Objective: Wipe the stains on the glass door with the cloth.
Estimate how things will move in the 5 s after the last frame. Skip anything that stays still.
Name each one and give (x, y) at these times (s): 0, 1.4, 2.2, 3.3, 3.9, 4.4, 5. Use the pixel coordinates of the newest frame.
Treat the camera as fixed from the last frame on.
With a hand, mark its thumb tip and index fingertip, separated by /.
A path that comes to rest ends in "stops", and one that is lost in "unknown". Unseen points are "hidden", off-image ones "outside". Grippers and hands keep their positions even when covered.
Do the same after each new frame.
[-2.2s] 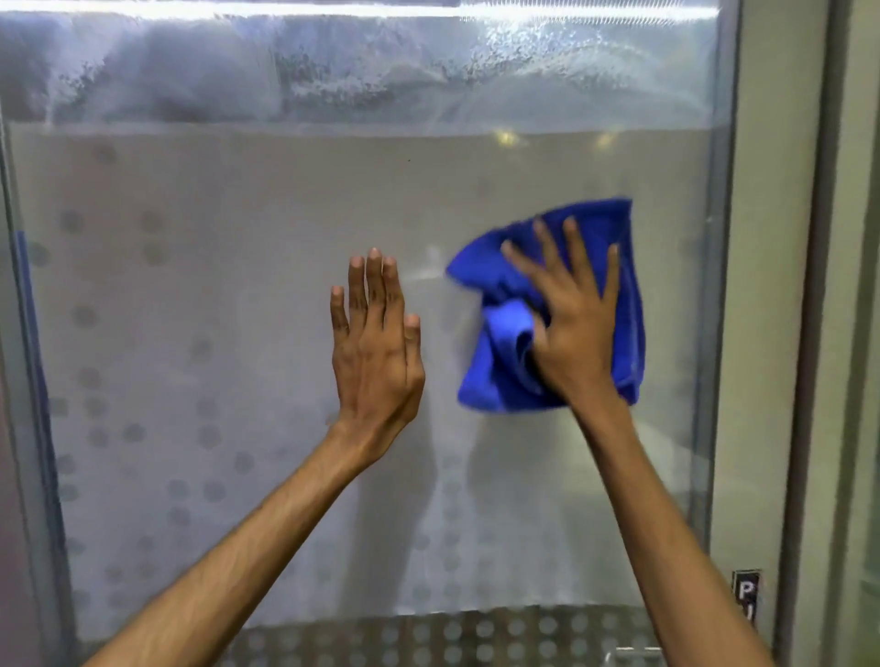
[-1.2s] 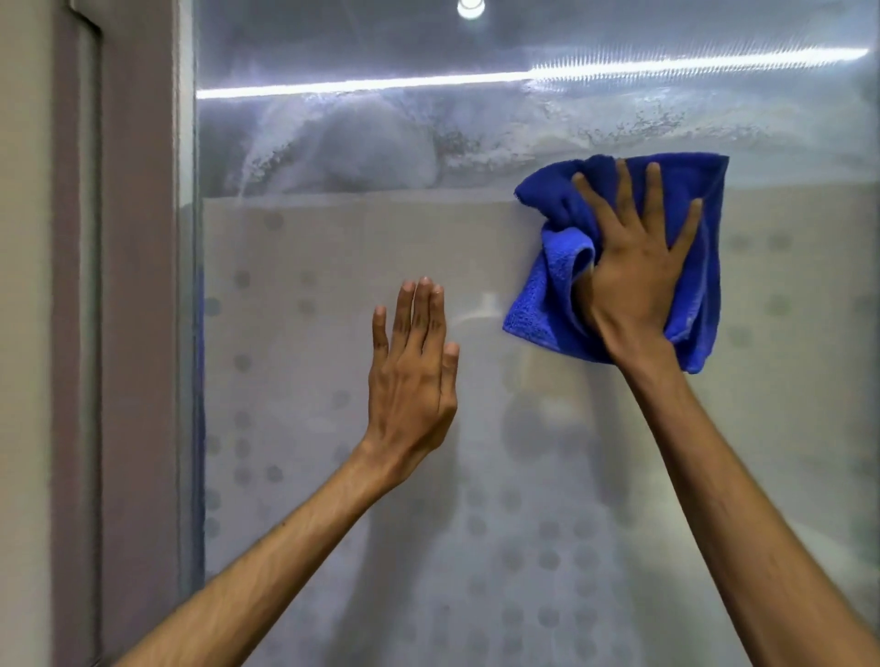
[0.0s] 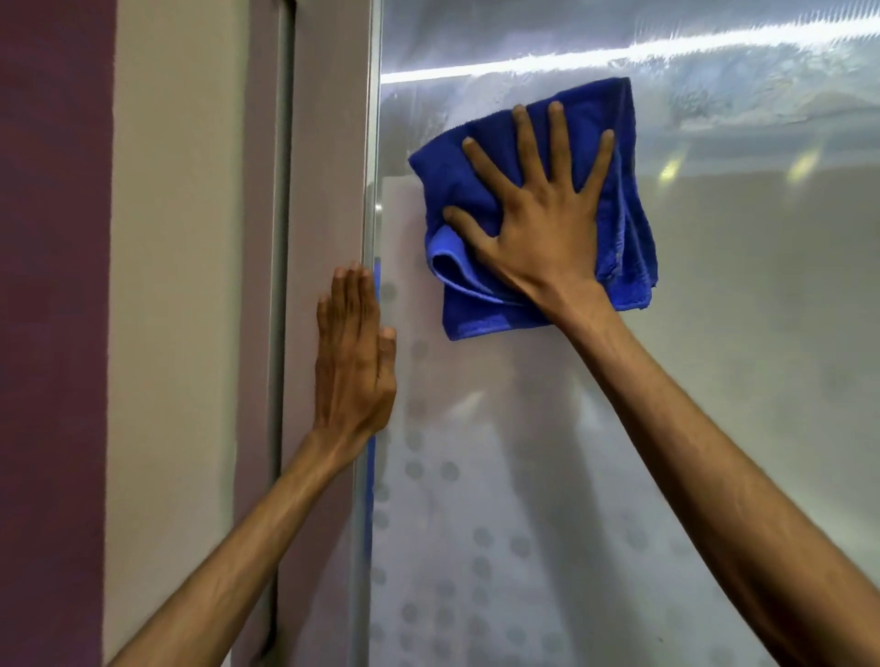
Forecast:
blue microfiber cloth: (533, 212) (776, 425) outside outside outside outside outside
left hand: (381, 325)/(360, 273) (605, 422)/(581, 359) (685, 433)/(636, 367) (708, 572)/(681, 503) (716, 576)/(667, 499) (722, 609)/(673, 530) (564, 635)/(532, 563)
right hand: (453, 206)/(477, 139) (764, 421)/(747, 337) outside outside outside/(870, 600) outside/(856, 641) outside

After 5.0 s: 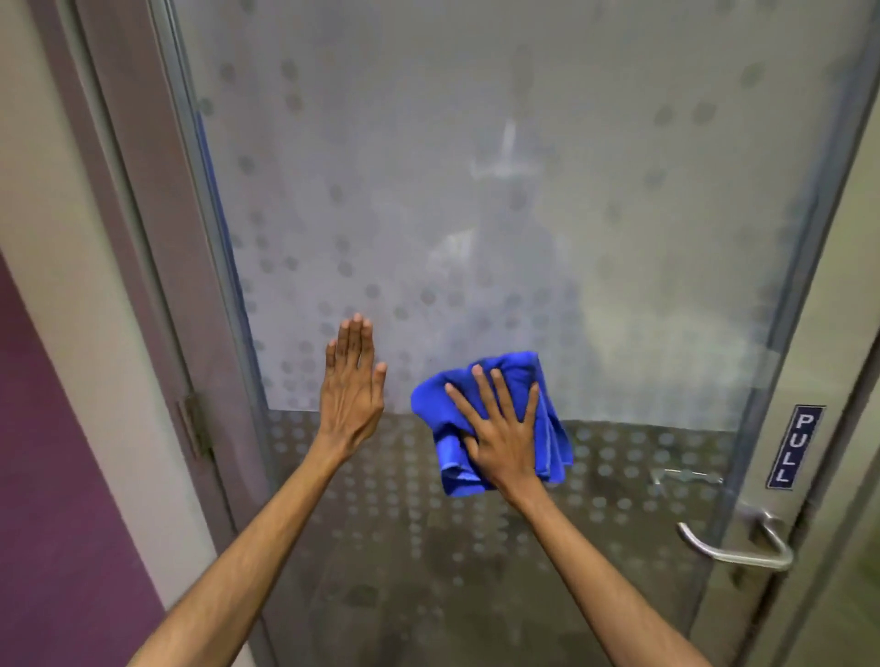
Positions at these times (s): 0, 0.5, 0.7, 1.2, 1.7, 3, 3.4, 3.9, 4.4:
blue microfiber cloth: (492, 422) (449, 373) (456, 410) (386, 386) (332, 375) (413, 463) (556, 515) outside outside
left hand: (376, 360)/(357, 322) (319, 334)/(295, 299) (302, 332)/(279, 297) (237, 321)/(212, 284) (217, 332)/(212, 298) (378, 423)/(366, 413) (520, 484)/(501, 434) (812, 640)/(780, 590) outside
right hand: (464, 425)/(457, 379) (416, 364)/(420, 317) (428, 411)/(417, 365) (368, 386)/(344, 342) (304, 377)/(283, 337) (454, 448)/(460, 451) (604, 492)/(610, 489) outside unknown

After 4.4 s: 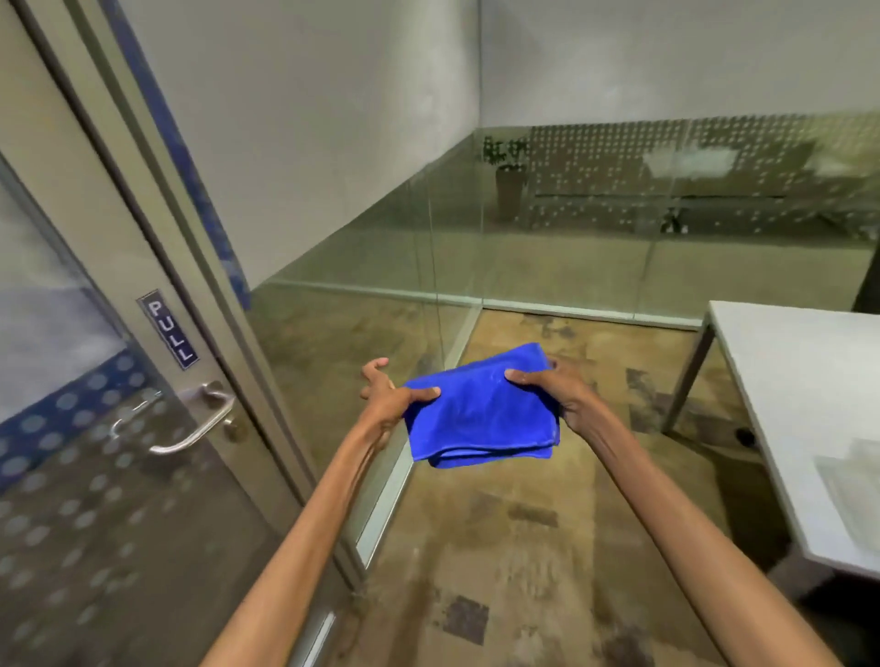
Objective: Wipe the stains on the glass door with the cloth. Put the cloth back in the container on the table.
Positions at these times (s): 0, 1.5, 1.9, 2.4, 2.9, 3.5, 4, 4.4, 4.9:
blue microfiber cloth: (483, 408) outside outside outside outside outside outside outside outside
left hand: (439, 393)/(392, 363) (839, 372)/(837, 363) outside outside outside outside outside/(877, 495) outside outside
right hand: (503, 377)/(516, 369) outside outside outside outside outside outside outside outside

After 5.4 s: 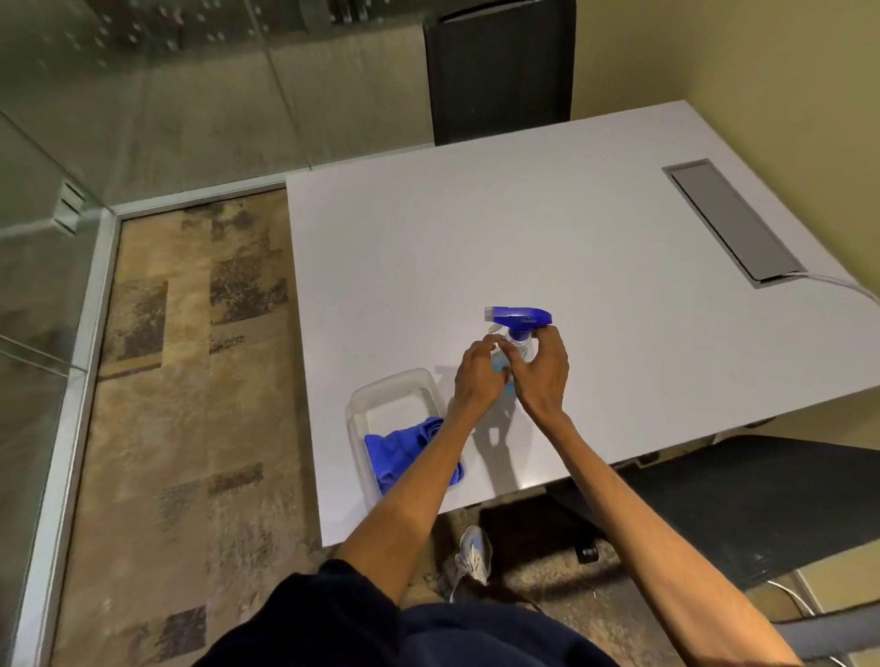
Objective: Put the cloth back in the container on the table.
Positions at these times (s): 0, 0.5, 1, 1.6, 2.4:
spray bottle with blue nozzle: (514, 349) (464, 308) (376, 356) (382, 399) (377, 406)
left hand: (508, 364)/(500, 341) (466, 327)/(456, 304) (382, 369)/(365, 351) (378, 402)/(377, 391) (351, 422)/(333, 403)
right hand: (508, 340)/(523, 336) (459, 300)/(473, 283) (362, 345)/(380, 325) (371, 385)/(383, 366) (361, 411)/(386, 388)

